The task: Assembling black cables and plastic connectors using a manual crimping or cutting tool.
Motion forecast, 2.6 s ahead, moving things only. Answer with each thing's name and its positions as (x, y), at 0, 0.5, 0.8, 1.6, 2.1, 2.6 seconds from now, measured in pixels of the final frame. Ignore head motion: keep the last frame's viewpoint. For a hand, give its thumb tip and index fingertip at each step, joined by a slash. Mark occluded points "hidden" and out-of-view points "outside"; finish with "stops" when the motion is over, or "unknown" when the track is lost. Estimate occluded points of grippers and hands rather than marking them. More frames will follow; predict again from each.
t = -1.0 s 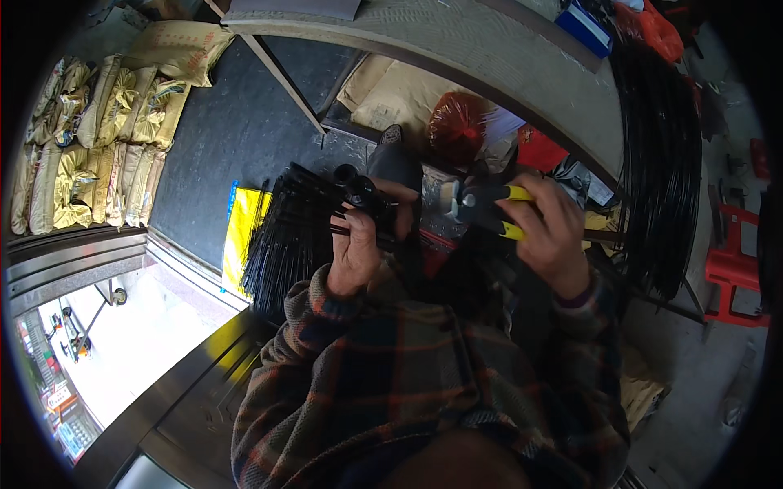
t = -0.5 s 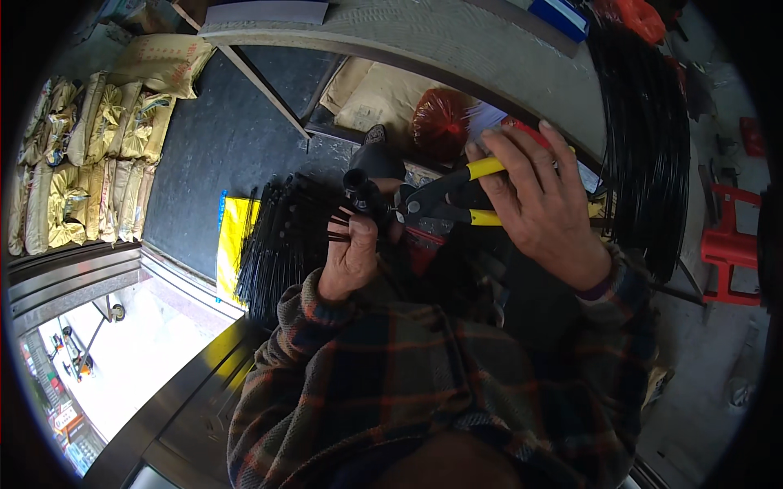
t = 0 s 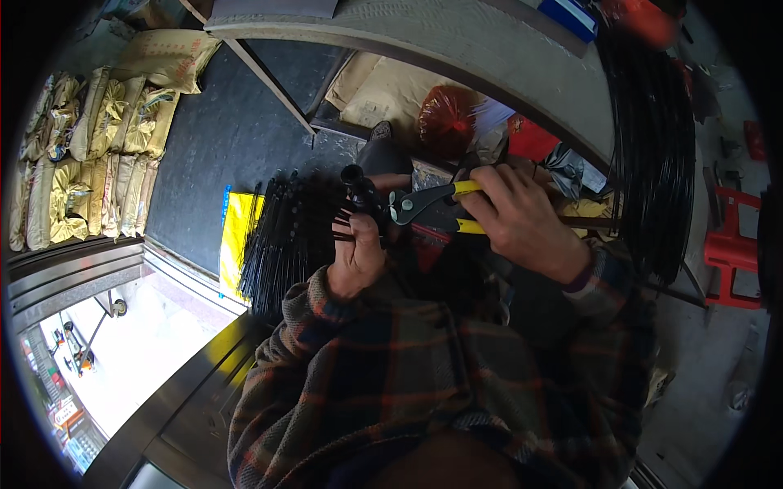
yellow-handled cutting pliers: (450, 207) (493, 223) (481, 198) (552, 67) stops
black rod bundle with plastic connector: (355, 205) (359, 218) (364, 191) hidden hidden hidden
bunch of thin black rods: hidden hidden hidden (582, 182) (462, 177) (450, 160)
left hand: (365, 217)/(404, 178) (372, 229)/(417, 210) (373, 198)/(413, 175) (423, 164)/(433, 165) (459, 182)/(453, 158) (463, 174)/(461, 147)
right hand: (485, 207)/(478, 192) (509, 244)/(504, 235) (489, 224)/(489, 209) (555, 170)/(540, 151) (437, 193)/(435, 172) (448, 183)/(477, 167)

